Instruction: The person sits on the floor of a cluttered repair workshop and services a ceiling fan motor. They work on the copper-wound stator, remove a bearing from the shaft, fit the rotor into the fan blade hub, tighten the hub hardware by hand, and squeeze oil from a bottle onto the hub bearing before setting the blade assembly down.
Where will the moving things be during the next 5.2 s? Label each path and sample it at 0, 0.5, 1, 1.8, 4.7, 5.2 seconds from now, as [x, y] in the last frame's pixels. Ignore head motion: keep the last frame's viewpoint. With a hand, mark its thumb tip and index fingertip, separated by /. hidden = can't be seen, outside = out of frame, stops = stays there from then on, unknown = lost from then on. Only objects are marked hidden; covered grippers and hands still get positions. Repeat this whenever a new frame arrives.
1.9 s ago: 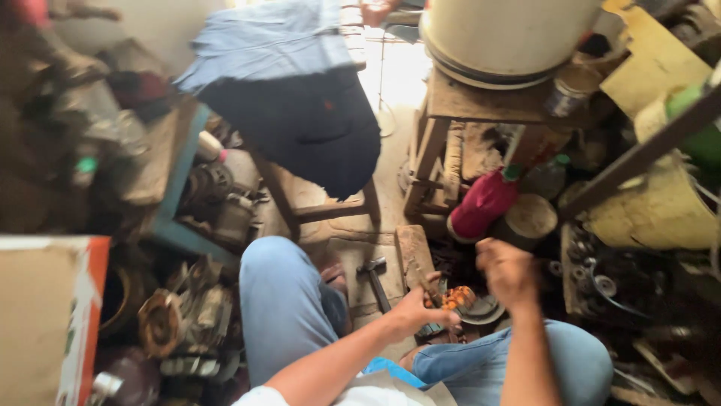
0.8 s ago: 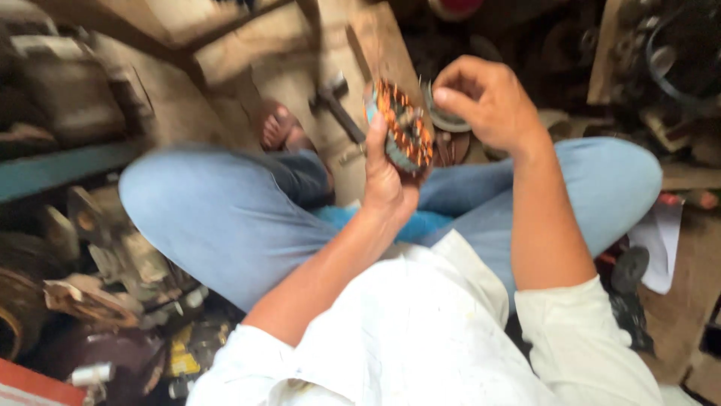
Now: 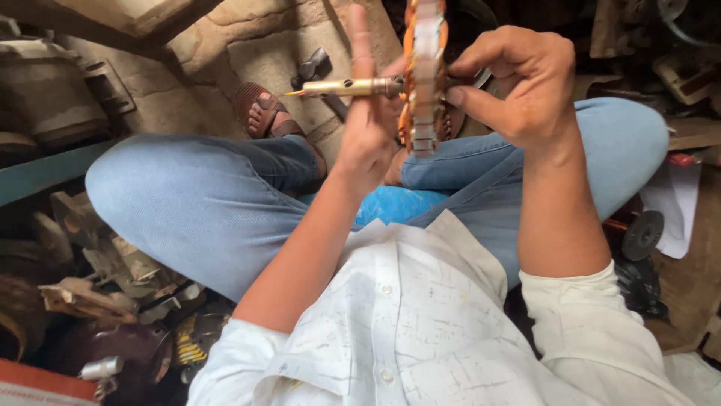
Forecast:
copper-wound stator with shaft: [425, 77] [406, 70] [396, 68] [386, 102] hidden hidden
left hand: [399, 116]/[347, 17] [415, 133]/[348, 25] [405, 140]/[345, 43] [438, 147]/[392, 38] [376, 131]/[365, 66] [338, 133]/[315, 61]
right hand: [454, 92]/[461, 69] [444, 79]/[461, 53] [432, 78]/[443, 56] [383, 124]/[396, 90] unknown

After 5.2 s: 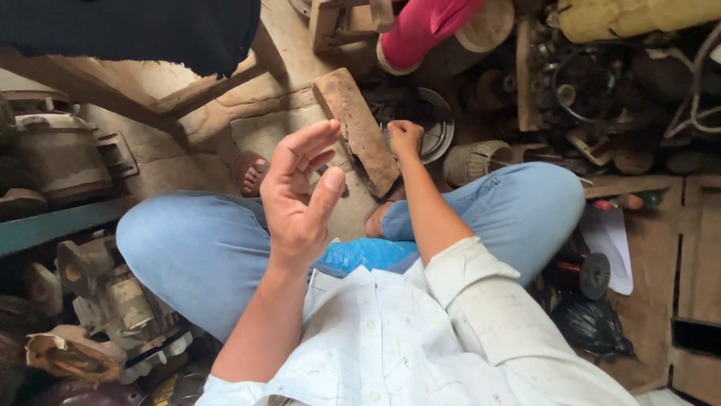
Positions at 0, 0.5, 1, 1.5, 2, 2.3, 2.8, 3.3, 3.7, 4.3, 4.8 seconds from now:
round cream fan motor cover: [418, 125] [414, 118] [428, 109] [384, 97] [361, 116] [328, 78] [313, 85] [324, 73] [347, 81] [304, 82] [309, 79]
dark dirty rag: [406, 109] [406, 109] [406, 109] [406, 109] [406, 109] [406, 109] [377, 85] [357, 74] [377, 110] [399, 105] [364, 145]
left hand: [341, 173]/[326, 126] [325, 124]/[323, 97] [324, 121]/[325, 95] [283, 119]/[294, 91] [338, 112]/[341, 112] [286, 95]/[300, 90] [260, 99]/[297, 90] [314, 101]/[327, 114] [352, 102]/[344, 118] [247, 108]/[271, 87] [236, 118]/[259, 84]
right hand: [386, 112]/[388, 112] [390, 138]/[395, 132] [439, 92]/[436, 98] [439, 78]/[406, 67] [402, 91]/[382, 86] [380, 115]/[381, 117] [381, 80]/[385, 74] [328, 82]/[333, 67] [361, 103]/[362, 93] [413, 110]/[424, 94] [371, 140]/[376, 130]

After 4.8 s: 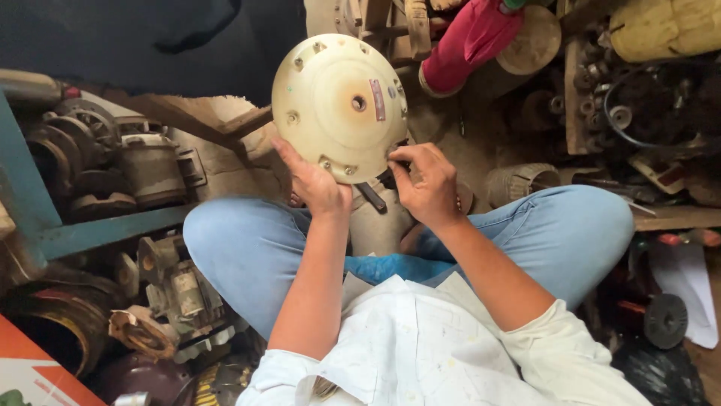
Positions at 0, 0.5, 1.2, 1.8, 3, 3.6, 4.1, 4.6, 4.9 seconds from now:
round cream fan motor cover: [339, 108] [379, 119] [402, 106] [404, 112] [428, 138] [424, 133] [386, 123] [406, 126] [397, 120]
dark dirty rag: [395, 167] hidden hidden [499, 99] [463, 100] [410, 128] [415, 180] [474, 106] [457, 120]
left hand: [275, 143]/[299, 112] [319, 155]/[355, 133] [429, 178]/[413, 148] [341, 131]/[361, 116] [413, 166]/[400, 134] [389, 145]/[387, 124] [340, 126]/[357, 129] [360, 124]/[367, 119] [357, 124]/[357, 109]
right hand: [398, 163]/[402, 154] [401, 159]/[410, 118] [468, 132]/[454, 116] [524, 94]/[518, 86] [448, 96]/[447, 98] [406, 145]/[423, 129] [435, 181]/[417, 160] [481, 118]/[497, 100] [449, 116]/[459, 106]

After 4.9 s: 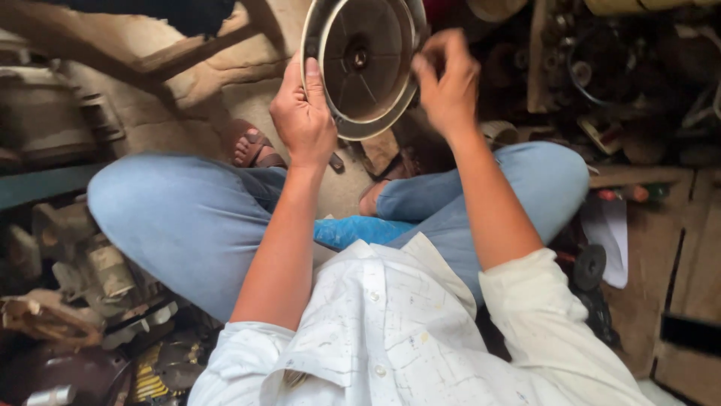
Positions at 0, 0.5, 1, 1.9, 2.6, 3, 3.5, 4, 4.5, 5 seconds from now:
round cream fan motor cover: [363, 59] [374, 52] [389, 56] [365, 53] [358, 46] [360, 85] [363, 91] [364, 82] outside [389, 31]
dark dirty rag: [429, 62] [385, 82] [378, 146] [430, 93] [314, 119] stops
left hand: [316, 61]/[315, 43] [339, 77]/[328, 48] [347, 75]/[335, 47] [317, 63]/[311, 47] [282, 20]/outside outside outside outside outside [358, 76]/[348, 42]
right hand: [417, 60]/[429, 48] [393, 104]/[385, 88] [387, 119]/[380, 106] [444, 98]/[440, 80] [395, 67]/[390, 62] [400, 88]/[391, 83] [403, 90]/[394, 88] [405, 80]/[395, 79] [450, 33]/[441, 18] [465, 92]/[490, 42]

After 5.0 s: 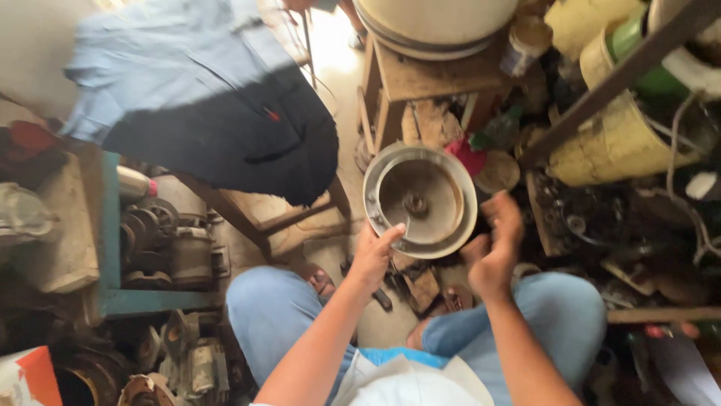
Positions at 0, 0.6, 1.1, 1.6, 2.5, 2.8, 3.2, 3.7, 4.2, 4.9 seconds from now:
round cream fan motor cover: [419, 202] [458, 227] [444, 235] [317, 227] [430, 229] [443, 230] [438, 229] [423, 223] [419, 211] [399, 220]
left hand: [400, 228]/[394, 209] [440, 261]/[436, 229] [439, 271]/[443, 237] [361, 301]/[364, 248] [430, 292]/[453, 257] [442, 291]/[472, 245] [436, 290]/[468, 239] [418, 245]/[422, 225] [341, 215]/[384, 210] [326, 237]/[360, 219]
right hand: [470, 232]/[481, 204] [519, 227]/[504, 235] [490, 223]/[482, 216] [425, 205]/[424, 198] [566, 366]/[541, 256] [511, 330]/[517, 244] [450, 292]/[484, 231] [480, 217]/[463, 213] [483, 221]/[460, 211] [489, 245]/[454, 230]

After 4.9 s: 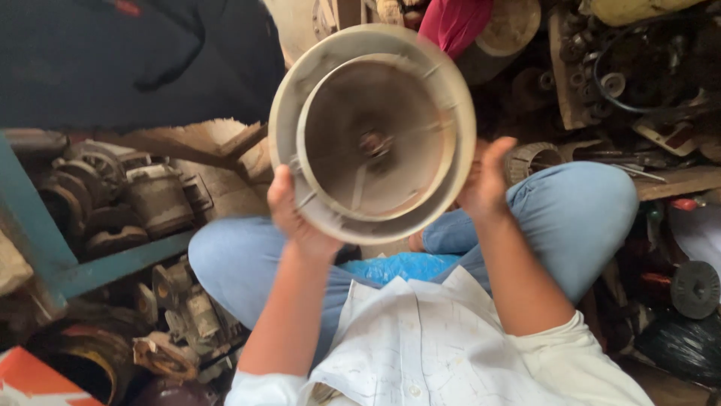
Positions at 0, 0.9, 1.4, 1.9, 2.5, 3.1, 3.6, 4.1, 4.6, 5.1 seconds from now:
round cream fan motor cover: [372, 134] [333, 212] [341, 201] [326, 143] [364, 180] [420, 167] [428, 169] [429, 167] [424, 165] [414, 162]
small thin stick: hidden hidden hidden hidden [471, 63] [438, 118] [424, 165] [425, 172] [414, 165] [410, 165]
left hand: [278, 181]/[320, 143] [315, 219]/[315, 207] [324, 215]/[317, 210] [328, 170]/[301, 136] [309, 184]/[348, 153] [351, 177]/[394, 148] [358, 178]/[402, 153] [360, 181]/[399, 158] [364, 185]/[396, 164] [360, 185]/[394, 165]
right hand: [491, 147]/[446, 129] [298, 51]/[299, 45] [299, 36]/[305, 46] [321, 79]/[328, 76] [485, 70]/[482, 58] [446, 121]/[444, 110] [430, 161]/[429, 152] [434, 166]/[431, 159] [427, 167]/[421, 152] [426, 167]/[417, 159]

